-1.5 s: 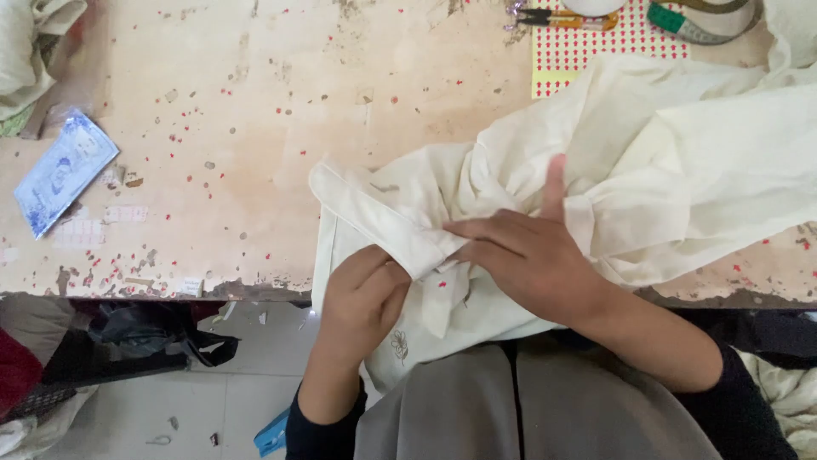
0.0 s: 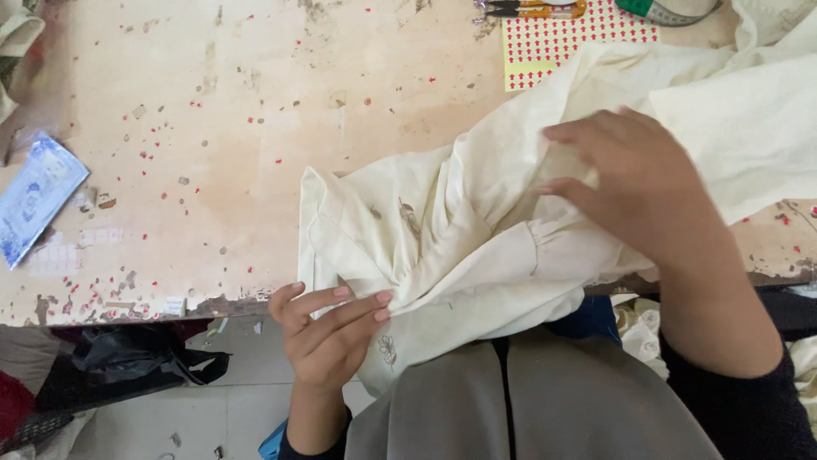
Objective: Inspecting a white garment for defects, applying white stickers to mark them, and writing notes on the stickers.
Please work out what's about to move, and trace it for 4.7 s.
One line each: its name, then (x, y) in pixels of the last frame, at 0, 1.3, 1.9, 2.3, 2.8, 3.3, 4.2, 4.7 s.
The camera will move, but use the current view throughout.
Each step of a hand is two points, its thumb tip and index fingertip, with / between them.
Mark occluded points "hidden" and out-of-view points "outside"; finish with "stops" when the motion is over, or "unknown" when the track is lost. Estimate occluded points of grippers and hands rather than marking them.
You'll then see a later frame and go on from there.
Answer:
white embroidered garment: (523, 217) (562, 180) (557, 190) (571, 191) (618, 205) (390, 246) (449, 206) (469, 193)
left hand: (369, 312)/(387, 318) (372, 288)/(367, 288) (353, 299)/(348, 302) (342, 305)/(332, 317) (320, 308)/(284, 280) (223, 260)/(225, 245) (269, 139)/(268, 139) (276, 149)/(277, 144)
right hand: (542, 189)/(548, 136) (501, 257)/(483, 231) (516, 230)/(487, 206) (539, 228)/(550, 225) (490, 226)/(485, 231) (588, 164)/(583, 146) outside/(813, 174) outside

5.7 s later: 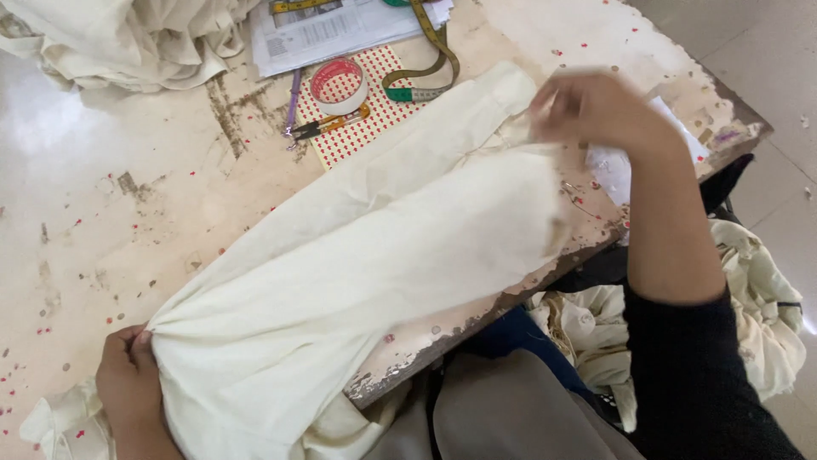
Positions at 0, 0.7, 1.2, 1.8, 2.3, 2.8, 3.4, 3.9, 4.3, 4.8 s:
white embroidered garment: (325, 275) (306, 289) (314, 281) (327, 288) (325, 296) (290, 294) (303, 319) (302, 331) (306, 325) (314, 324)
left hand: (142, 336)/(141, 332) (136, 342)/(137, 337) (138, 340)/(142, 336) (145, 340)/(148, 334) (148, 341)/(150, 335) (126, 327)/(133, 327) (40, 434)/(35, 420) (94, 431)/(94, 422) (103, 423)/(99, 415) (125, 407)/(123, 400)
right hand: (535, 135)/(533, 119) (554, 159)/(553, 144) (585, 145)/(566, 127) (628, 147)/(613, 132) (547, 145)/(554, 150) (505, 41)/(515, 21) (586, 74)/(599, 86) (581, 161)/(584, 190) (593, 169)/(602, 125) (540, 134)/(565, 162)

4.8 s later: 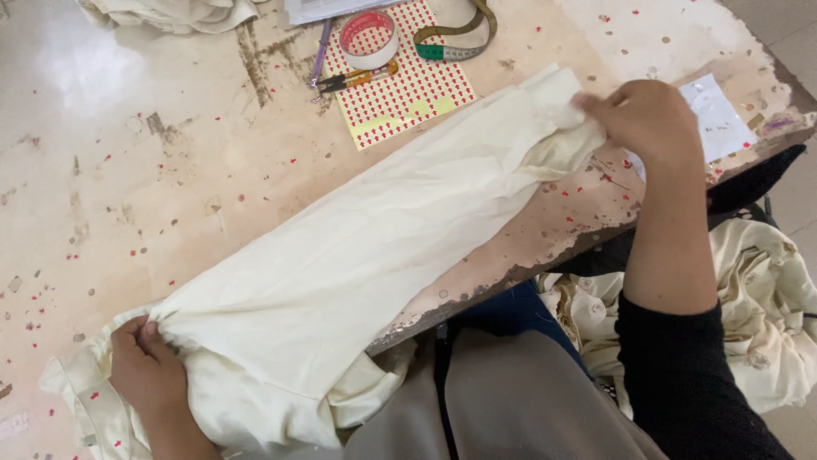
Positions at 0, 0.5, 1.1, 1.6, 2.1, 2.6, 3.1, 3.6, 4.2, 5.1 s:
white embroidered garment: (325, 275) (318, 271) (321, 288) (370, 227) (348, 243) (348, 231) stops
white tape roll with red core: (369, 40) (369, 40) (369, 40) (369, 40) (369, 40) (359, 11) (371, 229) (353, 190) (361, 212) (293, 204)
left hand: (145, 329)/(143, 322) (141, 329)/(139, 322) (145, 333)/(145, 328) (185, 215)/(189, 209) (220, 210)/(230, 204) (160, 221)/(172, 203) (358, 230)/(365, 241) (328, 214)/(347, 213) (341, 249)/(366, 239) (323, 220)/(329, 221)
right hand: (577, 94)/(600, 128) (600, 26)/(627, 23) (544, 97)/(562, 70) outside (450, 91)/(463, 60) (362, 25)/(370, 35) (340, 200)/(371, 222) (371, 130)/(346, 157) (369, 155)/(369, 194) (319, 199)/(339, 192)

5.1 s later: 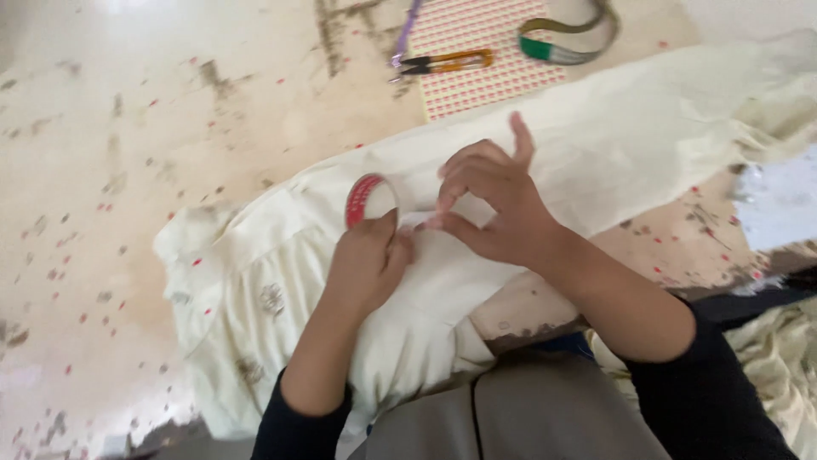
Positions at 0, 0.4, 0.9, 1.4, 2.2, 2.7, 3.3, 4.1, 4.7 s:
white tape roll with red core: (371, 207) (400, 205) (228, 177) (349, 182) (414, 169) (522, 18) (522, 18) hidden hidden
purple pen: (407, 28) (407, 28) (407, 28) (407, 28) (407, 28) (407, 28) (436, 89) (480, 181) (474, 180)
strip of white tape: hidden (438, 211) (513, 180) (425, 202) (418, 217) (414, 227) stops
left hand: (405, 232)/(404, 229) (393, 229)/(418, 247) (247, 203)/(257, 185) (441, 236)/(384, 202) (382, 216)/(374, 179) (380, 218)/(395, 212) (396, 224)/(400, 218) (419, 246)/(409, 205) (420, 251)/(410, 202)
right hand: (422, 220)/(446, 215) (447, 200)/(463, 199) (533, 137)/(546, 130) (415, 212)/(420, 202) (454, 192)/(444, 171) (434, 39)/(430, 40) (411, 76)/(418, 66) (423, 213)/(446, 212) (420, 205)/(442, 206)

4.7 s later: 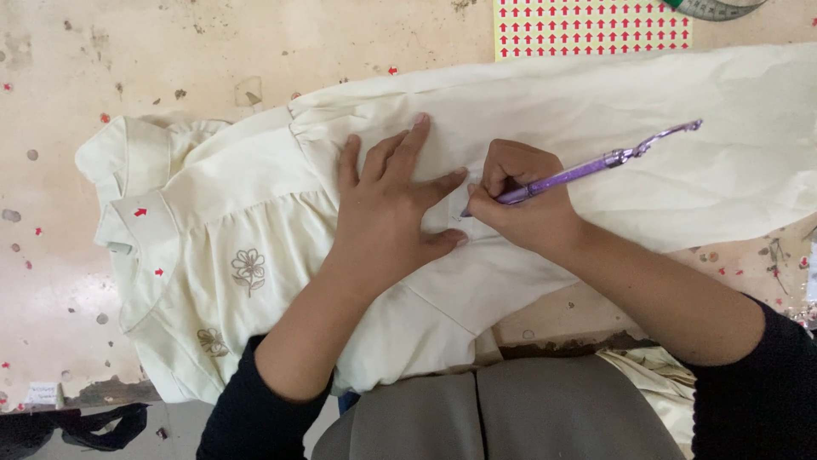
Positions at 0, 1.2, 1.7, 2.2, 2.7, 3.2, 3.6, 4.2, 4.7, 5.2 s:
purple pen: (568, 175) (572, 176) (577, 173) (578, 149) (574, 159) (577, 154) (582, 156) (587, 154) (779, 80) outside
left hand: (458, 242)/(461, 177) (458, 241)/(461, 176) (458, 241)/(462, 176) (457, 244)/(458, 169) (458, 244)/(459, 170) (458, 244)/(461, 170) (459, 243)/(459, 170) (459, 243)/(459, 171) (461, 252)/(458, 175) (457, 266)/(457, 180)
right hand: (473, 185)/(511, 199) (474, 175)/(509, 193) (483, 169)/(514, 190) (476, 170)/(506, 180) (479, 168)/(507, 180) (483, 165)/(511, 177) (483, 162)/(514, 177) (485, 154)/(518, 172) (721, 33)/(637, 67) outside

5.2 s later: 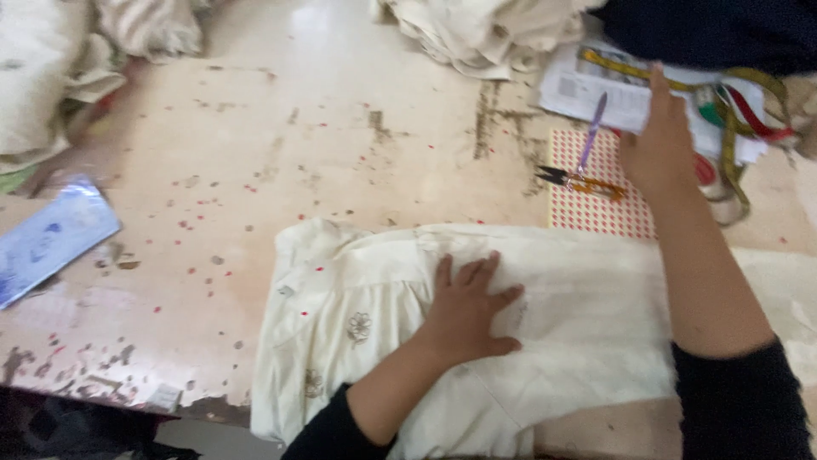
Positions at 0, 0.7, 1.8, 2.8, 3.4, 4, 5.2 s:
white tape roll with red core: (702, 172) (672, 153) (560, 350) (521, 320) (549, 341) (515, 309) (514, 292)
left hand: (514, 350)/(520, 289) (519, 307)/(520, 258) (535, 342)/(563, 354) (552, 350)/(534, 343) (563, 390)/(533, 383) (524, 332)/(518, 350) (512, 318)/(492, 326)
right hand: (628, 135)/(658, 63) (683, 171)/(679, 168) (558, 328)/(564, 341) (557, 296)/(566, 304) (567, 301)/(568, 300) (605, 272)/(617, 285) (657, 283)/(656, 291)

